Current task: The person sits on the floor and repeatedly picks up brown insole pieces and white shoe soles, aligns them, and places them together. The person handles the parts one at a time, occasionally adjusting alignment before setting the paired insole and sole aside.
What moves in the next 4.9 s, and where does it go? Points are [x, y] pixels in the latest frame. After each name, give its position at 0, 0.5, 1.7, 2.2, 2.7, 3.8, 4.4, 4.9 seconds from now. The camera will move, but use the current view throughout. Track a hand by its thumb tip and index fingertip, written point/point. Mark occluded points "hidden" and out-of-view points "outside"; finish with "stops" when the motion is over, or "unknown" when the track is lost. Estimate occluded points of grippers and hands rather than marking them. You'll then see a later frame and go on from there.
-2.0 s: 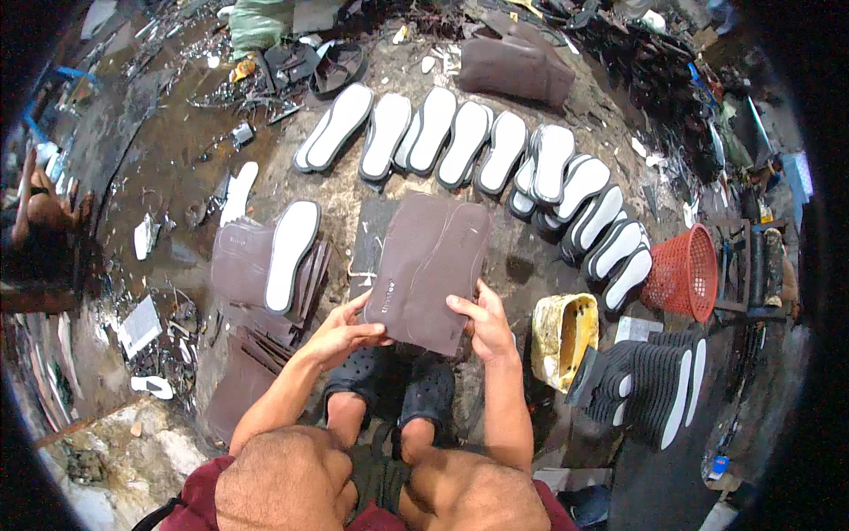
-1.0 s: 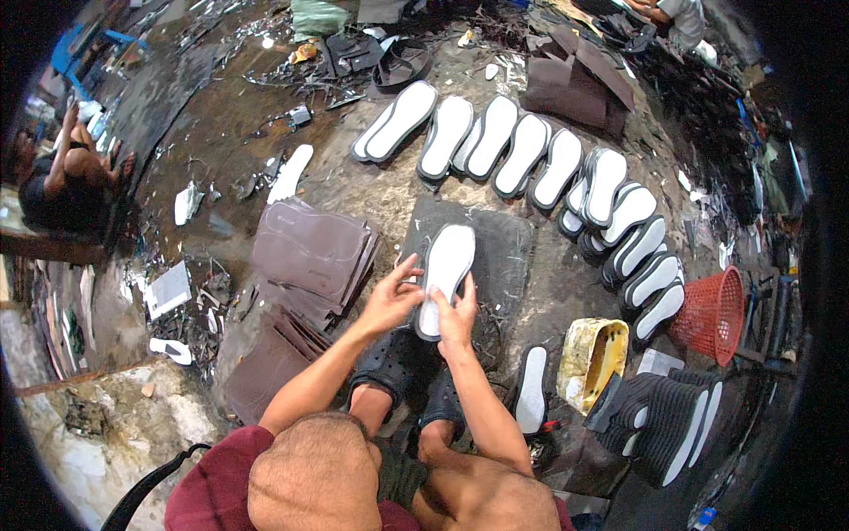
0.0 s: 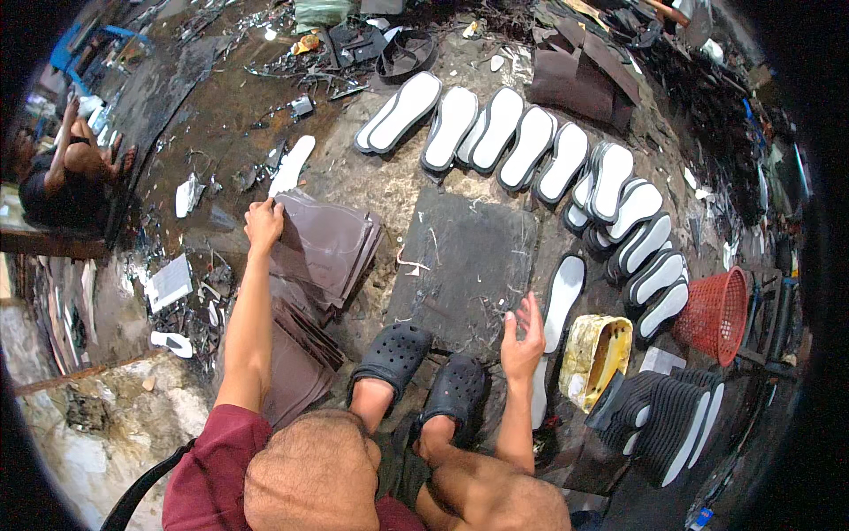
white and black shoe sole: [562, 303] [562, 303] [562, 303] [562, 303] [562, 303] [562, 303] [562, 303] [577, 279]
brown insole sheet: [318, 243] [318, 243] [306, 245] [464, 267] [473, 272] [478, 248] [477, 275] [469, 263]
left hand: [266, 208]/[256, 198] [268, 204]/[261, 187] [260, 246]/[251, 245] [449, 291]/[444, 276] [426, 305]/[431, 285] [397, 249]/[423, 243] [425, 281]/[419, 267] [420, 276]/[405, 255]
right hand: [505, 313]/[526, 291] [490, 317]/[508, 294] [453, 316]/[465, 292] [485, 302]/[494, 293] [513, 312]/[531, 299] [528, 276]/[536, 257] [529, 279]/[561, 263] [541, 309]/[558, 285]

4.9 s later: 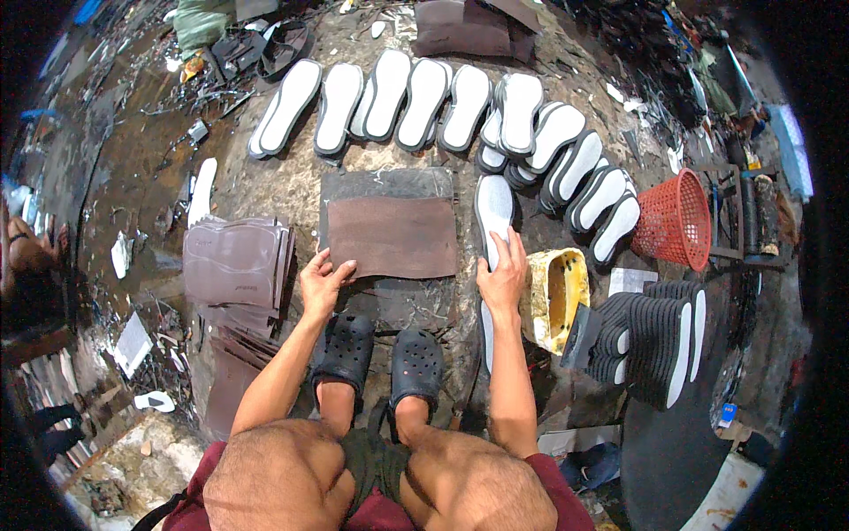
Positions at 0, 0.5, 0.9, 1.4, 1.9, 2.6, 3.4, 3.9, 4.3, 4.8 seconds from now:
white and black shoe sole: [495, 226] [478, 218] [478, 218] [478, 218] [478, 218] [478, 218] [478, 218] [478, 218] [478, 218] [487, 221]
white and black shoe sole: [486, 339] [487, 347] [458, 327] [386, 257] [393, 263] [395, 258] hidden hidden [392, 214] [381, 226]
brown insole sheet: [393, 238] [403, 239] [385, 234] [385, 234] [385, 234] [385, 234] [418, 274] [387, 224] [392, 245] [385, 242]
left hand: [351, 263]/[333, 247] [386, 268]/[385, 240] [357, 256]/[347, 228] [334, 267]/[327, 256] [336, 271]/[331, 265] [383, 281]/[392, 268] [365, 312]/[382, 287] [357, 264]/[373, 250] [315, 251]/[308, 243] [378, 286]/[362, 244]
right hand: [484, 264]/[494, 235] [488, 369]/[501, 336] [495, 316]/[460, 305] [442, 256]/[453, 229] [441, 260]/[453, 235] [441, 256]/[459, 233] [472, 228]/[472, 215] [409, 276]/[418, 236] [465, 237]/[465, 226] [478, 259]/[505, 236]

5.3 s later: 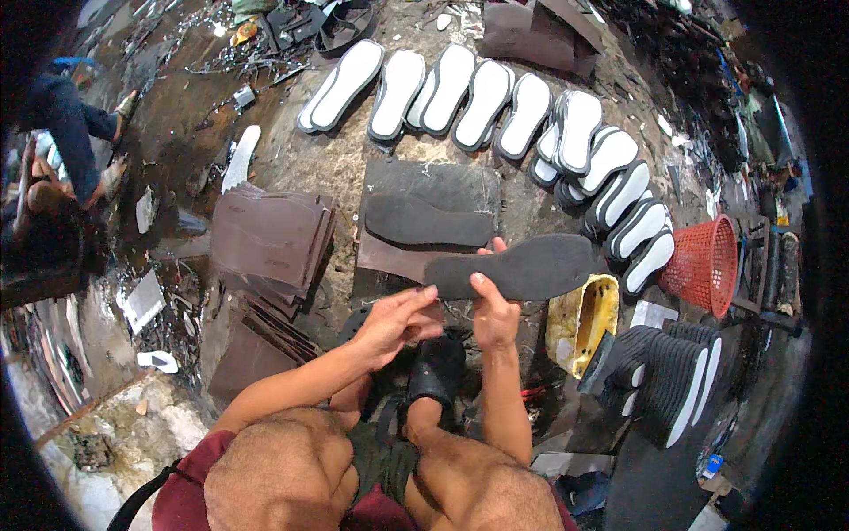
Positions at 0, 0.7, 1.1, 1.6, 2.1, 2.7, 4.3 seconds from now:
white and black shoe sole: [511, 269] [420, 263] [421, 263] [428, 266] [430, 265] [447, 252] hidden
brown insole sheet: [418, 248] [418, 248] [418, 248] [418, 248] [418, 248] [424, 275] [479, 114]
left hand: [428, 292]/[430, 290] [363, 257]/[355, 247] [365, 257]/[356, 245] [407, 287]/[430, 270] [411, 283]/[433, 264] [401, 269]/[416, 259] [380, 264]/[369, 228]
right hand: [474, 279]/[491, 243] [477, 271]/[489, 254] [473, 269]/[488, 257] [470, 269]/[488, 260] [483, 265]/[504, 258] [491, 280]/[504, 242] [527, 157]/[542, 128]

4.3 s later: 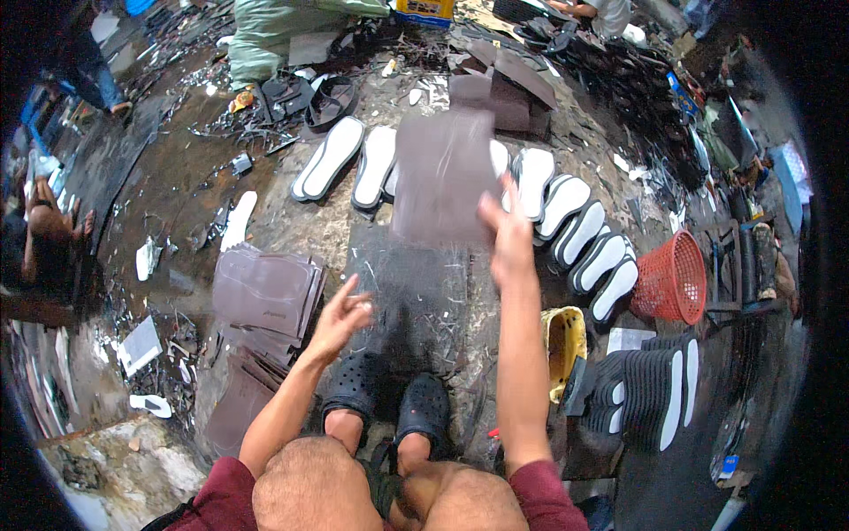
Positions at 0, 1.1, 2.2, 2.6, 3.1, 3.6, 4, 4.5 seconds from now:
brown insole sheet: [444, 177] [500, 106] stops
brown insole sheet: [264, 291] [264, 291] [394, 334] [421, 293] [426, 293] [445, 282] stops
stack of white and black soles: [533, 183] [533, 183] [533, 183] [533, 183] [533, 183] [541, 168] [390, 226] [239, 283]
left hand: [365, 309]/[355, 280] [272, 280]/[258, 262] [337, 339]/[361, 326] [355, 293]/[371, 277] [375, 314]/[367, 290] [381, 288]/[375, 269] [391, 250]/[360, 226] [243, 300]/[217, 266]
right hand: [481, 208]/[495, 183] [481, 317]/[501, 294] [433, 328]/[430, 298] [417, 345]/[417, 327] [502, 207]/[540, 178] [517, 186]/[554, 178] [389, 281]/[427, 233] [489, 203]/[499, 187]

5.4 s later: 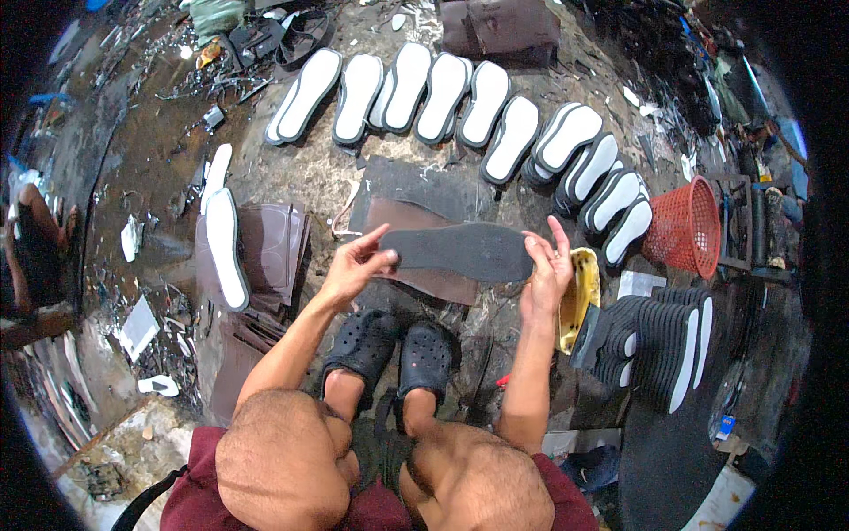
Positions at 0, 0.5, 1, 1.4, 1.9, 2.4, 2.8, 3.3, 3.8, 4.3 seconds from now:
brown insole sheet: [422, 252] [420, 226] [427, 237] [427, 237] [427, 237] [439, 241] [449, 284] [409, 212] [407, 246] [407, 246]
white and black shoe sole: [458, 251] [489, 232] [432, 260] [420, 270] [424, 271] [438, 266] [430, 252] [421, 235] [411, 219] [411, 219]
white and black shoe sole: hidden hidden hidden hidden hidden hidden hidden hidden [224, 230] [408, 287]
left hand: [394, 254]/[387, 225] [388, 237]/[388, 234] [364, 245]/[365, 240] [365, 262]/[358, 246] [381, 272]/[392, 255] [399, 274]/[414, 255] [399, 311]/[412, 288] [381, 262]/[396, 242] [246, 263]/[194, 244] [354, 312]/[368, 277]
right hand: [526, 242]/[539, 222] [556, 259]/[559, 251] [497, 259]/[500, 250] [471, 273]/[480, 263] [472, 274]/[481, 265] [519, 279]/[532, 259] [508, 225]/[507, 217] [412, 307]/[430, 253] [513, 242]/[532, 230] [458, 275]/[472, 246]

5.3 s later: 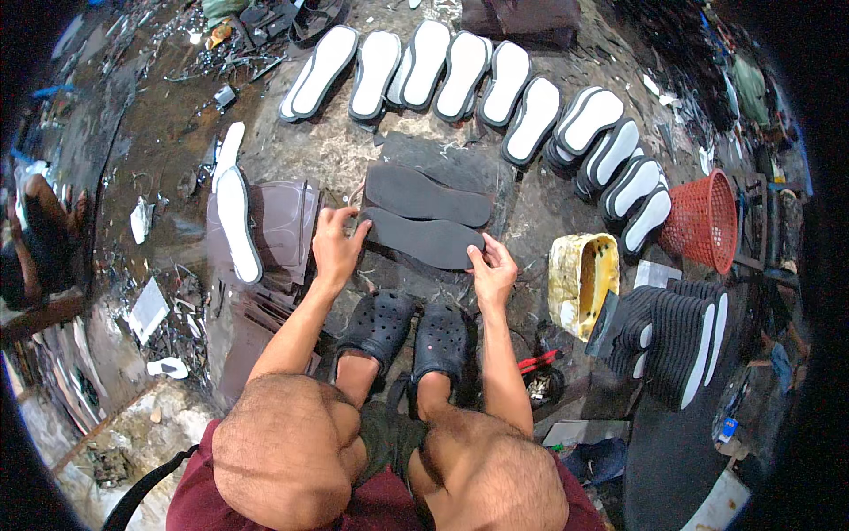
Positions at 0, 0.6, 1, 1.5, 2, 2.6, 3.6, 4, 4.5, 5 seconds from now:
brown insole sheet: [424, 219] [424, 219] [441, 221] [457, 260] [479, 205] [450, 213] [555, 3] stops
stack of white and black soles: [237, 224] [237, 224] [237, 224] [237, 224] [237, 224] [237, 224] [248, 211] [492, 235] [514, 253] [518, 251]
white and black shoe sole: [422, 239] [422, 242] [443, 239] hidden hidden hidden hidden hidden hidden hidden
left hand: [368, 227]/[363, 214] [401, 256]/[417, 239] [407, 257]/[422, 227] [399, 281]/[413, 239] [445, 255]/[428, 212] [412, 269]/[416, 229] [277, 250]/[221, 225] [259, 219]/[235, 202] [216, 232]/[201, 220] [215, 226]/[205, 218]
right hand: [471, 246]/[483, 232] [471, 246]/[493, 235] [527, 253]/[537, 218] [530, 216]/[526, 202] [474, 253]/[506, 208] [475, 246]/[486, 208] [448, 205]/[461, 183] [491, 246]/[506, 224] [500, 287]/[516, 268] [482, 276]/[493, 253]

